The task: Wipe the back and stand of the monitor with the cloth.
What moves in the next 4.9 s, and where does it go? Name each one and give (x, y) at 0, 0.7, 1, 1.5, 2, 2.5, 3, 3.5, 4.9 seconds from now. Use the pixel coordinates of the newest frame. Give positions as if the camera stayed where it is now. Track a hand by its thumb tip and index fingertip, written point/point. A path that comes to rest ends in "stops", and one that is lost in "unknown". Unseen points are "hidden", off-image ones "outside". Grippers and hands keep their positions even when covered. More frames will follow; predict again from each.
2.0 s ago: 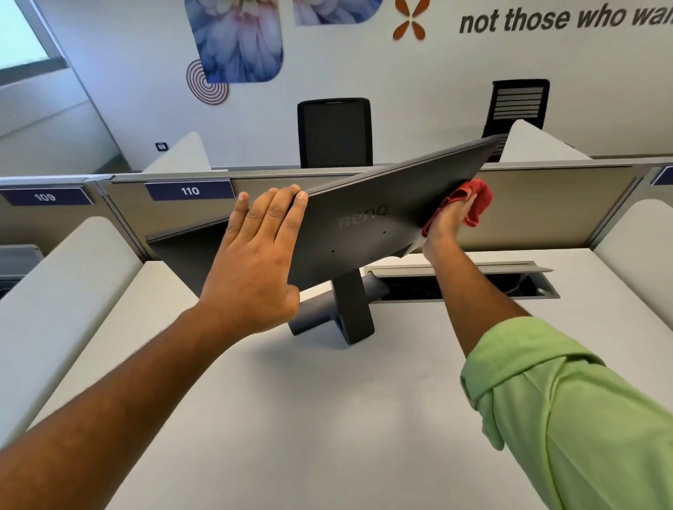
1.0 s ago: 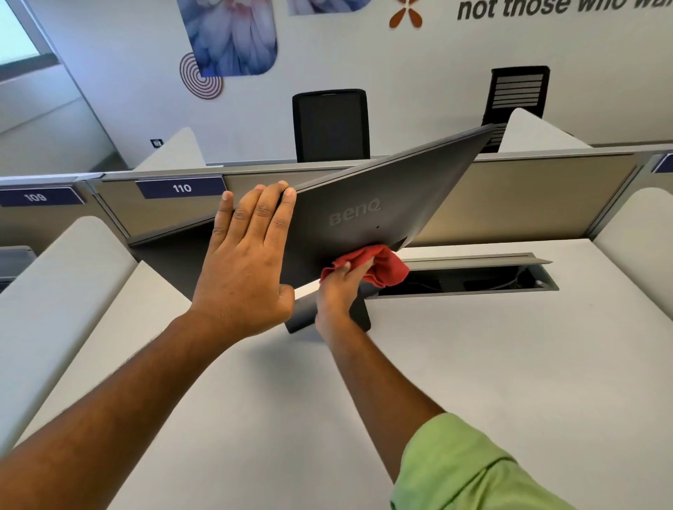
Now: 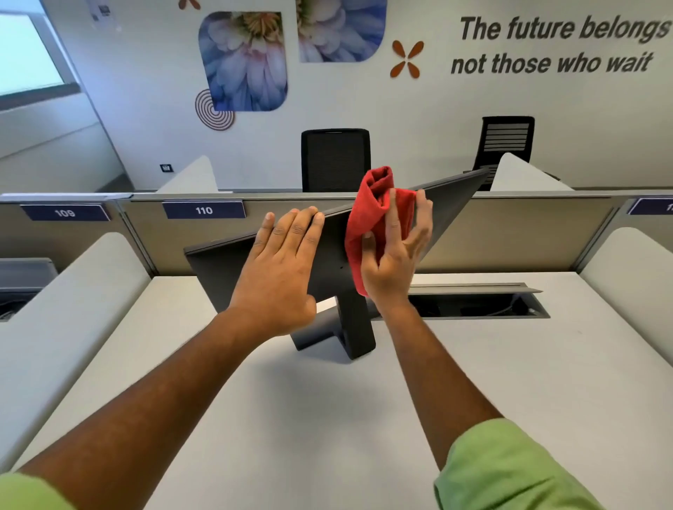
red cleaning cloth: (374, 219) (412, 215) (361, 227) (391, 216) (461, 178) (467, 206) (376, 221) (317, 232) (241, 300)
left hand: (307, 290)/(317, 212) (307, 290)/(318, 213) (306, 289)/(320, 211) (305, 294)/(317, 213) (310, 291)/(320, 212) (312, 289)/(320, 211) (301, 288)/(301, 208) (236, 324)/(181, 254) (169, 327)/(186, 241)
right hand: (371, 226)/(397, 195) (407, 219)/(432, 192) (353, 244)/(372, 208) (334, 219)/(332, 194) (451, 184)/(445, 162) (479, 175)/(477, 157) (332, 228)/(325, 196) (284, 248)/(274, 209) (245, 293)/(237, 259)

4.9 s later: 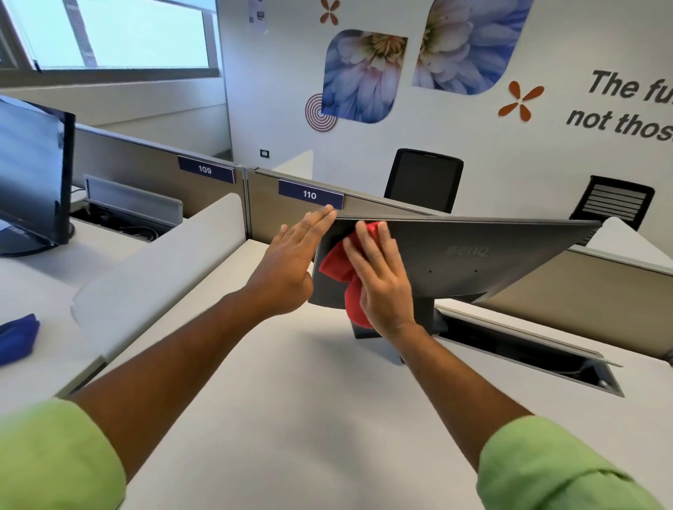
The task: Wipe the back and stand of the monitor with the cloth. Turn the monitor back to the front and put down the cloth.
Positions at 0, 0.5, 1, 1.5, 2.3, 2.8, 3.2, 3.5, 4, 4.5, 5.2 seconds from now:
red cleaning cloth: (349, 269) (367, 303) (373, 338) (370, 354) (432, 432) (488, 458) (526, 484) (578, 499) (624, 476) (646, 467) (655, 471)
left hand: (294, 272)/(330, 209) (303, 273)/(327, 214) (327, 305)/(322, 238) (322, 404)/(320, 351) (416, 416)/(406, 410) (470, 424)/(469, 418) (565, 450)/(536, 435) (594, 454)/(596, 459) (623, 420)/(623, 434) (651, 410)/(655, 424) outside/(663, 453)
right hand: (354, 265)/(356, 236) (350, 311)/(326, 299) (382, 326)/(374, 324) (373, 373)/(383, 345) (458, 391)/(448, 384) (532, 417)/(520, 407) (579, 455)/(524, 449) (627, 478)/(615, 460) outside outside outside

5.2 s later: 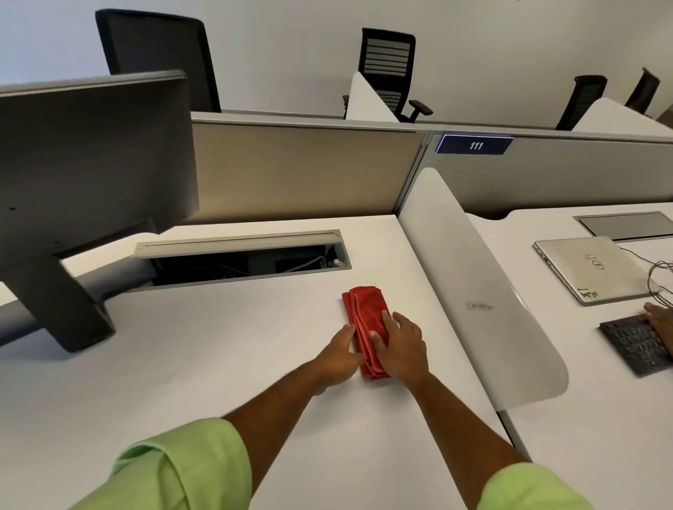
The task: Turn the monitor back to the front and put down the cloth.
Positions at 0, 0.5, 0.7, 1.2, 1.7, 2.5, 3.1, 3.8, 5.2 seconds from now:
red cleaning cloth: (367, 328) (365, 324) (378, 317) stops
black BenQ monitor: (47, 179) (47, 179) (47, 179) (47, 179) (47, 179) (48, 204) (1, 220) (27, 230) (86, 249)
left hand: (363, 354)/(355, 321) (295, 358)/(295, 323) (241, 375)/(244, 332) outside outside outside outside outside (180, 364)/(195, 288)
right hand: (372, 330)/(386, 313) (348, 332)/(365, 306) (303, 340)/(326, 310) (63, 371)/(96, 314) outside outside outside outside (239, 250)/(223, 215)

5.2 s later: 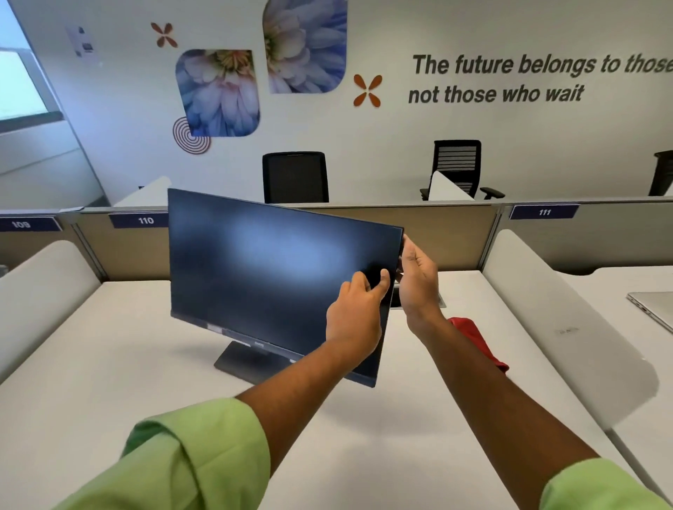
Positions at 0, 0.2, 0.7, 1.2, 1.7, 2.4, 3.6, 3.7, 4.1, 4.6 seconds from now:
black BenQ monitor: (276, 282) (273, 279) (274, 281) (277, 277) (284, 274) (285, 268) (299, 260) stops
left hand: (372, 308)/(385, 266) (374, 303)/(389, 253) (294, 298)/(288, 266) (173, 313)/(157, 296) (168, 285)/(157, 283) (158, 274)/(165, 279) (180, 266)/(190, 275) (181, 261)/(189, 270) (187, 264)/(183, 266) (195, 265)/(185, 265)
right hand: (407, 247)/(395, 236) (412, 253)/(407, 241) (401, 288)/(399, 265) (399, 293)/(404, 275) (407, 278)/(409, 274) (403, 266)/(404, 265) (408, 252)/(411, 249) (410, 252)/(413, 250) (411, 251)/(413, 247) (399, 255)/(416, 244)

